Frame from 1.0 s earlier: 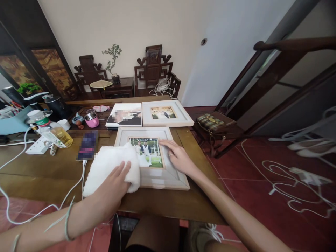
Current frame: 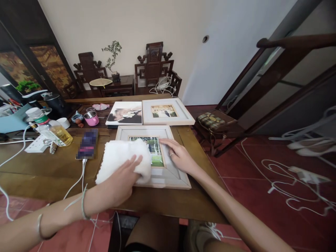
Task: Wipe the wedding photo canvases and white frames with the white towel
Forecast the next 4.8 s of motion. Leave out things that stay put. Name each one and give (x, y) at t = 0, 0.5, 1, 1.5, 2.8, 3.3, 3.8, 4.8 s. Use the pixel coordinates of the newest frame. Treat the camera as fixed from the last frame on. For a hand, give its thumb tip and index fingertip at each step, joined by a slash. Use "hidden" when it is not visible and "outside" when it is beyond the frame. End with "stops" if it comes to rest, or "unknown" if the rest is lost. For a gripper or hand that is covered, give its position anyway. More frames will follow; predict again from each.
white towel: (124, 161) (134, 147) (139, 144) (144, 162) (140, 117) (131, 131) (113, 162) (132, 172)
left hand: (127, 182)/(137, 179) (140, 167)/(146, 162) (146, 161)/(152, 156) (153, 182)/(156, 177) (139, 134)/(148, 131) (138, 142)/(139, 144) (120, 177)/(126, 177) (140, 201)/(148, 190)
right hand: (172, 152)/(158, 143) (172, 152)/(158, 142) (172, 152)/(158, 142) (167, 147)/(158, 139) (168, 151)/(157, 143) (171, 153)/(157, 142) stops

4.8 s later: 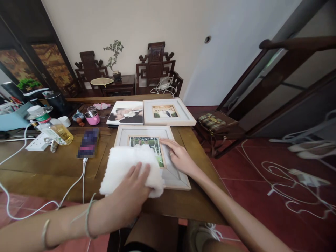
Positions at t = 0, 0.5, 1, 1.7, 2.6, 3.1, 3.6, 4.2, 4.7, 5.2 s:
white towel: (132, 172) (134, 165) (117, 143) (126, 170) (143, 168) (141, 137) (146, 157) (146, 165) (153, 131) (130, 129)
left hand: (140, 200)/(148, 189) (142, 190)/(146, 186) (121, 158)/(129, 154) (136, 201)/(141, 191) (154, 196)/(157, 186) (148, 152)/(154, 149) (157, 180)/(161, 174) (154, 190)/(159, 186) (153, 142)/(162, 144) (131, 138)/(140, 141)
right hand: (171, 153)/(158, 142) (171, 153)/(158, 142) (171, 153)/(158, 142) (172, 153)/(157, 142) (172, 153)/(158, 141) (172, 153)/(159, 145) (170, 150)/(162, 136) (168, 145)/(161, 137) (170, 152)/(156, 144) (172, 154)/(157, 144)

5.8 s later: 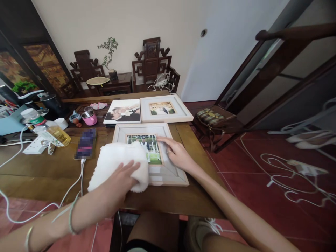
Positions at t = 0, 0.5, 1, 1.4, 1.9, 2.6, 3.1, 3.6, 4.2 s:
white towel: (120, 167) (120, 130) (137, 175) (133, 165) (113, 143) (115, 166) (123, 127) (131, 169) (141, 155)
left hand: (120, 186)/(135, 183) (121, 142)/(131, 139) (146, 200)/(152, 193) (143, 190)/(147, 186) (111, 158)/(123, 153) (117, 186)/(127, 183) (125, 141)/(135, 138) (136, 199)/(145, 189) (150, 176)/(153, 170)

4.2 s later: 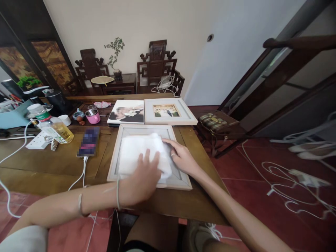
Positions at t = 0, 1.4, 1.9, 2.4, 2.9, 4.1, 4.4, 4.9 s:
white towel: (144, 155) (153, 128) (131, 127) (120, 160) (122, 137) (127, 169) (126, 141) (132, 174)
left hand: (153, 177)/(155, 171) (154, 136)/(164, 138) (132, 136)/(139, 138) (121, 178)/(132, 177) (133, 151)/(135, 149) (140, 190)/(143, 186) (140, 154)/(140, 151) (144, 199)/(148, 194)
right hand: (173, 152)/(161, 140) (167, 150)/(157, 143) (173, 154)/(158, 142) (171, 149)/(162, 139) (164, 149)/(158, 141) stops

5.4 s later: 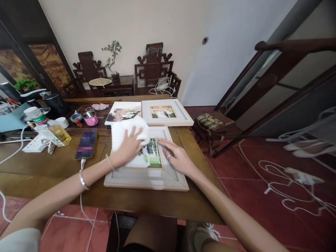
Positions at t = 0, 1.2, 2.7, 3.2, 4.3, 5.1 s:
white towel: (130, 134) (138, 157) (135, 144) (132, 134) (126, 159) (126, 177)
left hand: (143, 146)/(144, 145) (149, 178)/(152, 173) (138, 155)/(149, 152) (133, 145)/(144, 146) (133, 176)/(141, 174) (131, 205)/(142, 197)

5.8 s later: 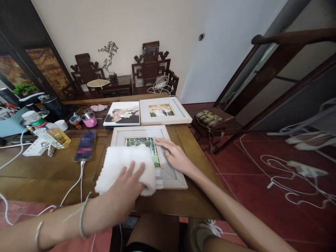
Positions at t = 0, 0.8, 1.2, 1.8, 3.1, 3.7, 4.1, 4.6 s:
white towel: (126, 169) (135, 166) (133, 141) (142, 145) (117, 165) (120, 134) (126, 178) (130, 135)
left hand: (131, 196)/(141, 187) (139, 186)/(148, 182) (141, 156)/(147, 153) (153, 163)/(157, 159) (120, 188)/(130, 186) (121, 147)/(131, 142) (130, 205)/(139, 195) (134, 149)/(142, 145)
right hand: (167, 153)/(153, 144) (167, 152)/(154, 144) (168, 152)/(155, 141) (165, 143)/(158, 136) (167, 151)/(154, 145) stops

